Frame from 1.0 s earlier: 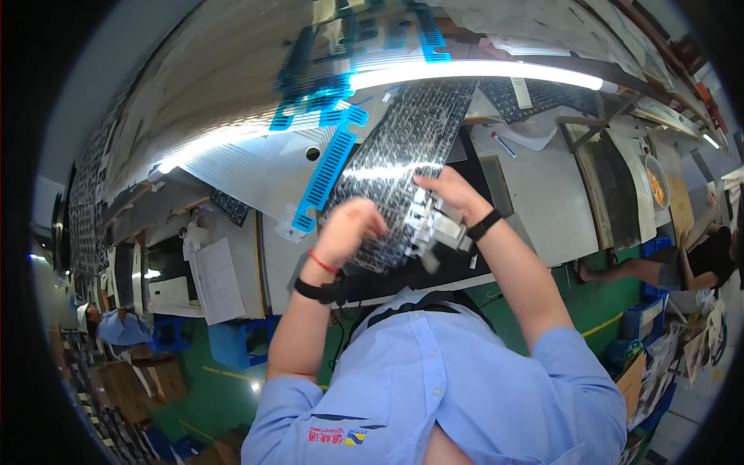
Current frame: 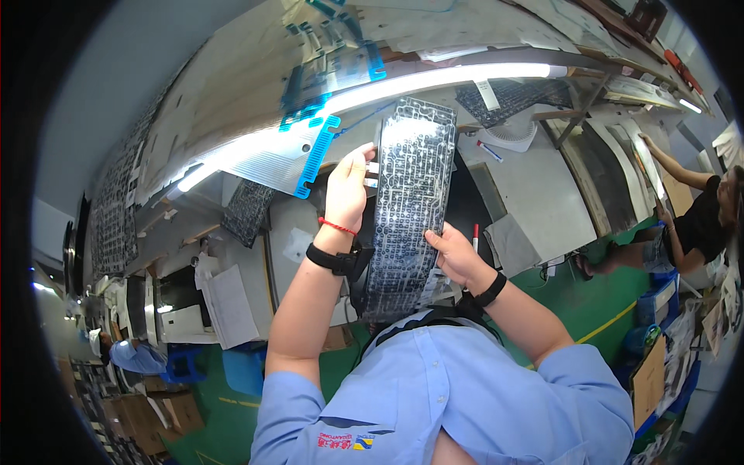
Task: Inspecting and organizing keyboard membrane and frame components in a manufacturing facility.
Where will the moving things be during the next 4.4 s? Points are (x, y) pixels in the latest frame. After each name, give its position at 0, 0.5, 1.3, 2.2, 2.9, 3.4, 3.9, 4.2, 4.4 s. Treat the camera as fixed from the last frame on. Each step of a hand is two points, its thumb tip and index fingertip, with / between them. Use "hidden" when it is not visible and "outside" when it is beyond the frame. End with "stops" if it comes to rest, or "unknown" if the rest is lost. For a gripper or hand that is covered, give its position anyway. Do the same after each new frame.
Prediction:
stack of black keyboard membranes: (409, 212) (420, 229) (426, 207) (403, 231) (408, 243) stops
single black keyboard membrane sheet: (409, 203) (367, 218) (411, 234) (418, 285) (412, 244) hidden hidden hidden hidden
left hand: (363, 159)/(373, 150) (292, 153)/(314, 143) (498, 315)/(481, 297) (377, 260)/(375, 262) (388, 251)/(377, 257) (396, 251)/(388, 261) (400, 254)/(388, 258) stops
right hand: (427, 231)/(419, 222) (436, 233)/(426, 229) (436, 232)/(424, 235) (424, 265)/(433, 249) (416, 245)/(424, 237) (420, 249)/(431, 248) (422, 251)/(423, 255) stops

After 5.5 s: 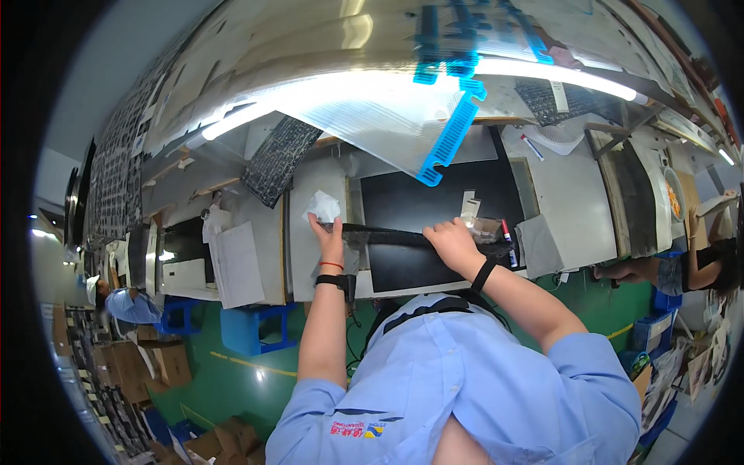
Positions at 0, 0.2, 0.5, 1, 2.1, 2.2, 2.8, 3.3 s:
stack of black keyboard membranes: (407, 238) (409, 241) (414, 243) (423, 237) (425, 228) stops
left hand: (335, 219)/(311, 213) (333, 225)/(329, 217) (348, 227)/(345, 223) (347, 224)/(346, 225) (337, 221)/(344, 223) (338, 221)/(344, 224) (336, 227)/(347, 226) (360, 221)/(359, 225)
right hand: (437, 239)/(432, 235) (433, 243)/(429, 239) (428, 245)/(423, 237) (487, 283)/(495, 277) (493, 213)/(496, 213) (496, 214)/(497, 216) (487, 239)/(490, 236) (492, 223)/(502, 213)

